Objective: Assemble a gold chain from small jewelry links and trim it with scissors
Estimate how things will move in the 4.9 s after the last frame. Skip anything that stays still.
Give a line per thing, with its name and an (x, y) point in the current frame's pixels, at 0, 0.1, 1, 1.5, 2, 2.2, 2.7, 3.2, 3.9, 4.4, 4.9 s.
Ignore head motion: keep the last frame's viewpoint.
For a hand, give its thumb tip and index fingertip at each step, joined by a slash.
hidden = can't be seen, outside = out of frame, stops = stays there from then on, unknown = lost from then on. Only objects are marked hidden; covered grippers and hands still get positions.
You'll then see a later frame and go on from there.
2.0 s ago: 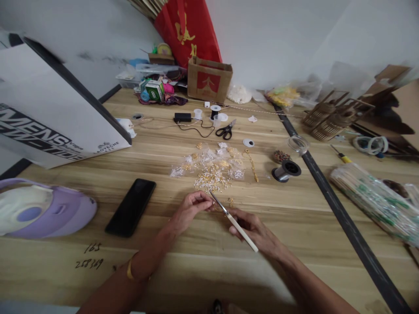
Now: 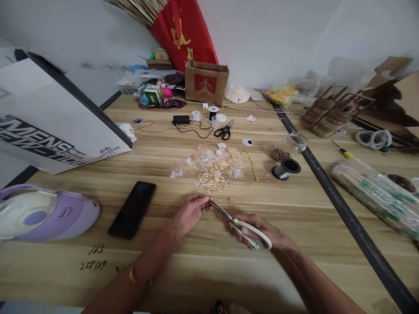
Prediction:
white-handled scissors: (242, 226) (242, 226) (243, 225) (242, 225) (243, 225) (243, 225) (243, 225) (244, 225) (246, 227) (227, 243) (229, 241)
small gold link chain: (211, 202) (212, 202) (211, 201) (211, 201) (211, 201) (211, 201) (212, 202) (213, 202) (213, 203) (219, 208) (218, 208)
left hand: (210, 199)/(210, 198) (210, 199)/(210, 198) (208, 199)/(209, 197) (208, 199)/(209, 196) (209, 200)/(210, 196) (209, 200)/(210, 196) (211, 202)/(212, 197) (212, 204)/(212, 199) (211, 203)/(211, 198) (214, 203)/(212, 201) (216, 208)/(215, 206)
right hand: (242, 232)/(237, 236) (242, 231)/(236, 235) (244, 231)/(232, 231) (244, 230)/(235, 232) (246, 230)/(234, 231) (246, 229)/(232, 230) (244, 227)/(229, 226) (244, 227)/(232, 229) (245, 238)/(231, 230) (235, 249)/(222, 239) (220, 215)/(216, 197)

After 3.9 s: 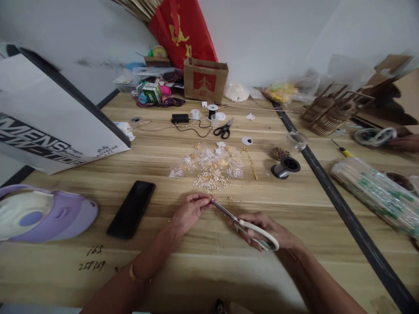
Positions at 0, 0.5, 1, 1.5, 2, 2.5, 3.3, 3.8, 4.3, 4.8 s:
white-handled scissors: (246, 227) (227, 242) stops
small gold link chain: (213, 202) (219, 207) (217, 207) (217, 204) (217, 205) stops
left hand: (210, 202)/(210, 197) (214, 202)/(212, 200) (216, 207)/(215, 206) (214, 205)/(213, 205) (214, 206)/(214, 206) (214, 205)/(213, 207) (216, 204)/(213, 207) (218, 210)/(215, 213) stops
right hand: (245, 237)/(231, 230) (235, 249)/(221, 238) (219, 215)/(215, 196) (220, 207)/(220, 207) (220, 206)/(219, 207) (220, 207)/(220, 208) (219, 209)/(219, 210) stops

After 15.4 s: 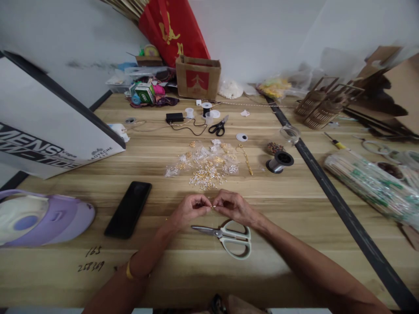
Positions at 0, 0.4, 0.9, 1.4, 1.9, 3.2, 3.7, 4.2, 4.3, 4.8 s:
white-handled scissors: (225, 235) (225, 235) (225, 235) (225, 235) (225, 235) (225, 235) (225, 235) (232, 247) (236, 248) (238, 239)
left hand: (211, 210)/(210, 209) (212, 210)/(211, 208) (213, 206)/(210, 208) (212, 203)/(208, 207) stops
right hand: (215, 209)/(214, 209) (216, 207)/(215, 207) (215, 207)/(215, 207) (216, 208)/(215, 209) (216, 207)/(216, 209) (218, 204)/(218, 208) (233, 225)/(230, 221) (245, 260)/(229, 244) (251, 269)/(235, 250) (252, 252)/(227, 230)

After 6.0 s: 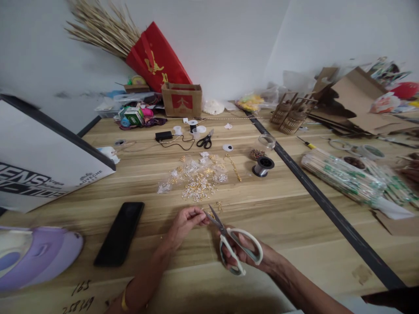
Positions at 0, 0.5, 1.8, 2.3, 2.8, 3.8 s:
white-handled scissors: (231, 238) (232, 240) (226, 260) stops
small gold link chain: (208, 217) (207, 219) (209, 216) (208, 217) (207, 212) (204, 225)
left hand: (208, 215)/(206, 218) (208, 216)/(206, 218) (202, 210)/(201, 215) (202, 209)/(201, 213) (204, 207)/(202, 212) (192, 225)/(192, 230)
right hand: (240, 237)/(222, 239) (235, 240)/(224, 239) (234, 268)/(221, 257) (216, 232)/(211, 222) (214, 217)/(216, 218) (228, 217)/(226, 222)

